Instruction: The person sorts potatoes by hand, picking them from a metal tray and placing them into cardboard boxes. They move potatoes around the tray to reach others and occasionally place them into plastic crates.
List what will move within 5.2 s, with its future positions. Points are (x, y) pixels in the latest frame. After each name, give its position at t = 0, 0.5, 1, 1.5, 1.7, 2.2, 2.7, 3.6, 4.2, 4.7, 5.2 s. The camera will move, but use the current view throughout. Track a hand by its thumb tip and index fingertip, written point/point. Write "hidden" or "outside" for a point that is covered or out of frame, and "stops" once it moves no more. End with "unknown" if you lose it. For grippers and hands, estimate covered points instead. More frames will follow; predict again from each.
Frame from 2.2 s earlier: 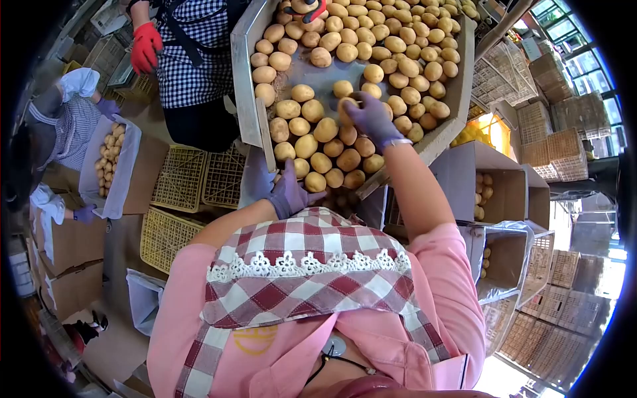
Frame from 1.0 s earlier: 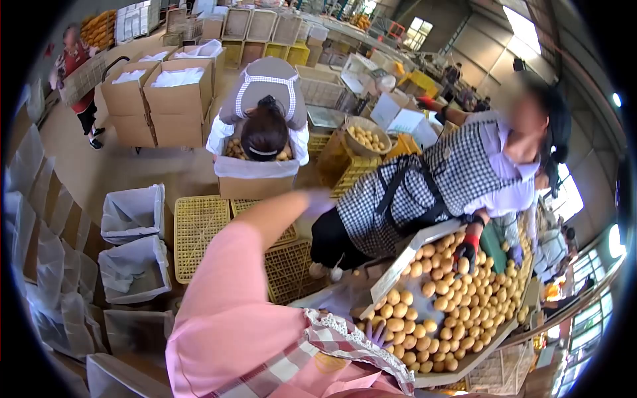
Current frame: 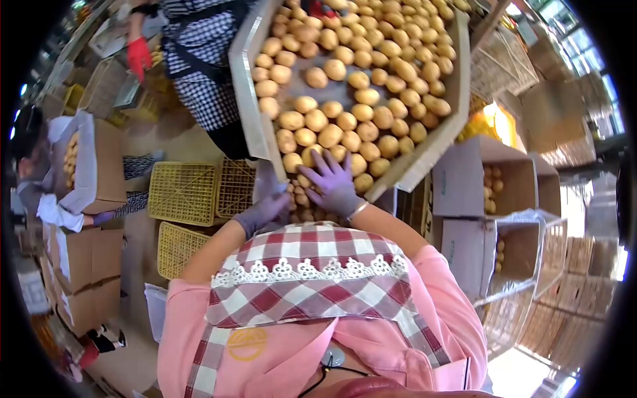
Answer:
yellow potato: hidden hidden (317, 117) (328, 121) (492, 173) hidden hidden hidden hidden hidden hidden
left hand: (289, 192)/(293, 203) (295, 167)/(310, 179) (313, 190)/(316, 184) (294, 166)/(314, 183) (297, 153)/(322, 177) (304, 162)/(319, 181) (299, 161)/(322, 177) (288, 167)/(312, 183) (311, 184)/(313, 182) (292, 162)/(316, 181) (301, 156)/(319, 176)
right hand: (308, 189)/(302, 166) (327, 136)/(337, 112) (320, 148)/(309, 121) (324, 135)/(326, 108) (481, 176)/(501, 162) (367, 141)/(368, 126) (396, 133)/(401, 119) (348, 185)/(352, 178) (410, 147)/(412, 138) (351, 133)/(353, 126) (502, 212)/(511, 200)

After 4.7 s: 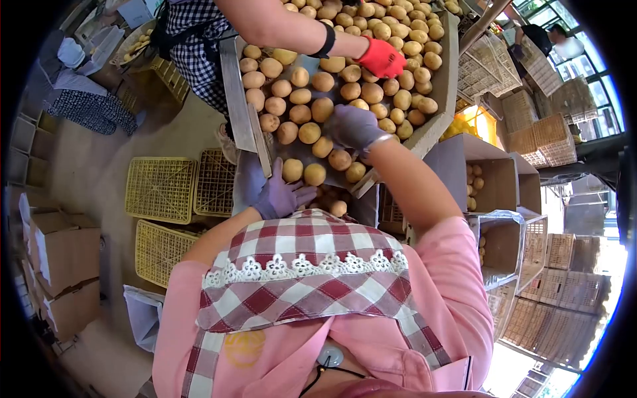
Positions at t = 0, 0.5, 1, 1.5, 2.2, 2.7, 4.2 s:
yellow potato: hidden hidden (290, 114) (282, 140) (507, 222) hidden hidden
right hand: (339, 127)/(340, 120) (486, 208)/(495, 196) (285, 139)/(286, 122) (282, 150)/(283, 134) (505, 224)/(515, 218) (358, 120)/(358, 114) (314, 168)/(309, 147)

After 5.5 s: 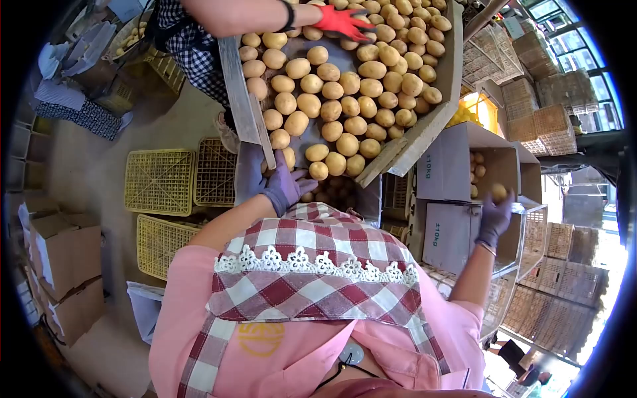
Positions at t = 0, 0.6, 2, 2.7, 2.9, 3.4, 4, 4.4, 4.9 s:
yellow potato: hidden hidden hidden (336, 134) (352, 137) hidden hidden hidden hidden
left hand: (275, 149)/(296, 164) (293, 163)/(295, 163) (286, 147)/(314, 159) (318, 177)/(308, 162) (281, 156)/(293, 163) (286, 151)/(301, 160) (300, 152)/(308, 157) (296, 161)/(292, 157) (292, 140)/(305, 148)
right hand: (490, 192)/(508, 189) (283, 136)/(293, 102) (316, 134)/(322, 118) (332, 150)/(333, 143) (347, 134)/(348, 128) (340, 122)/(343, 110) (479, 204)/(483, 194) (351, 82)/(360, 76) (506, 297)/(504, 305)

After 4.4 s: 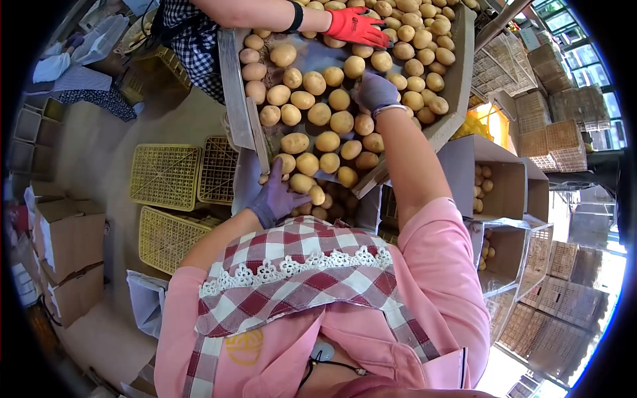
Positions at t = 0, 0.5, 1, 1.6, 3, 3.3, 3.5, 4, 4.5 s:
left hand: (292, 168)/(291, 162) (289, 147)/(304, 154) (274, 157)/(295, 172) (273, 155)/(305, 171) (276, 150)/(300, 164) (277, 151)/(303, 169) (270, 156)/(306, 169) (292, 166)/(298, 170) (282, 148)/(317, 160)
right hand: (353, 89)/(364, 83) (501, 319)/(498, 326) (354, 92)/(376, 76) (299, 161)/(287, 135) (377, 125)/(394, 100) (311, 117)/(330, 92) (297, 181)/(292, 148) (353, 123)/(365, 99) (329, 179)/(326, 156)

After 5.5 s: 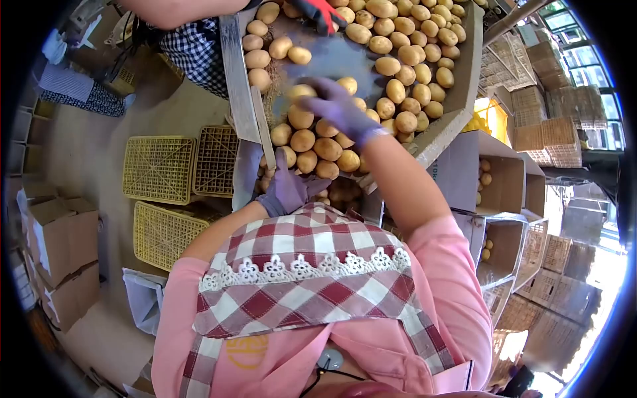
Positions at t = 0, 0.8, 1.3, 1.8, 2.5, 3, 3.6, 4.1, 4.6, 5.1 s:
large yellow potato: hidden hidden hidden hidden hidden hidden (325, 73) (504, 197) hidden hidden
large yellow potato: hidden hidden hidden hidden hidden hidden hidden (356, 76) (356, 76) (479, 162)
left hand: (280, 147)/(319, 162) (296, 152)/(320, 167) (294, 160)/(306, 165) (281, 146)/(302, 155) (302, 164)/(298, 155) (285, 143)/(297, 152) (297, 147)/(306, 155) (295, 136)/(317, 150) (302, 139)/(318, 151) (293, 137)/(319, 156)
right hand: (307, 105)/(305, 86) (383, 181)/(385, 159) (423, 182)/(435, 164) (442, 148)/(450, 134) (389, 97)/(396, 80) (421, 105)/(432, 87) (354, 142)/(359, 123) (490, 195)/(508, 191) (344, 107)/(345, 92) (486, 165)/(488, 155)

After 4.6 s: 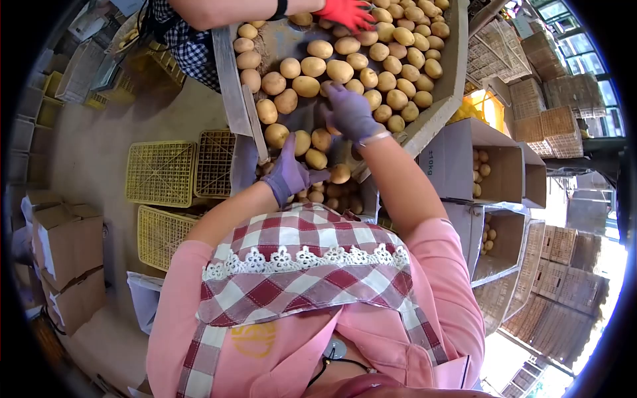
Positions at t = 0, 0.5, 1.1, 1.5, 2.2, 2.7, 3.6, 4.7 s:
large yellow potato: (339, 71) (469, 145) hidden hidden hidden hidden hidden hidden
brownish potato: hidden hidden hidden hidden (353, 108) (502, 288) hidden hidden
left hand: (292, 133)/(310, 145) (284, 131)/(311, 150) (286, 132)/(306, 154) (279, 146)/(294, 150) (291, 135)/(311, 158) (283, 130)/(308, 152) (285, 147)/(297, 148) (286, 139)/(304, 150)
right hand: (331, 100)/(331, 85) (476, 147)/(478, 138) (476, 163)/(482, 151) (380, 116)/(381, 113) (347, 127)/(350, 109) (498, 281)/(509, 274) (387, 162)/(388, 140) (305, 97)/(303, 75)

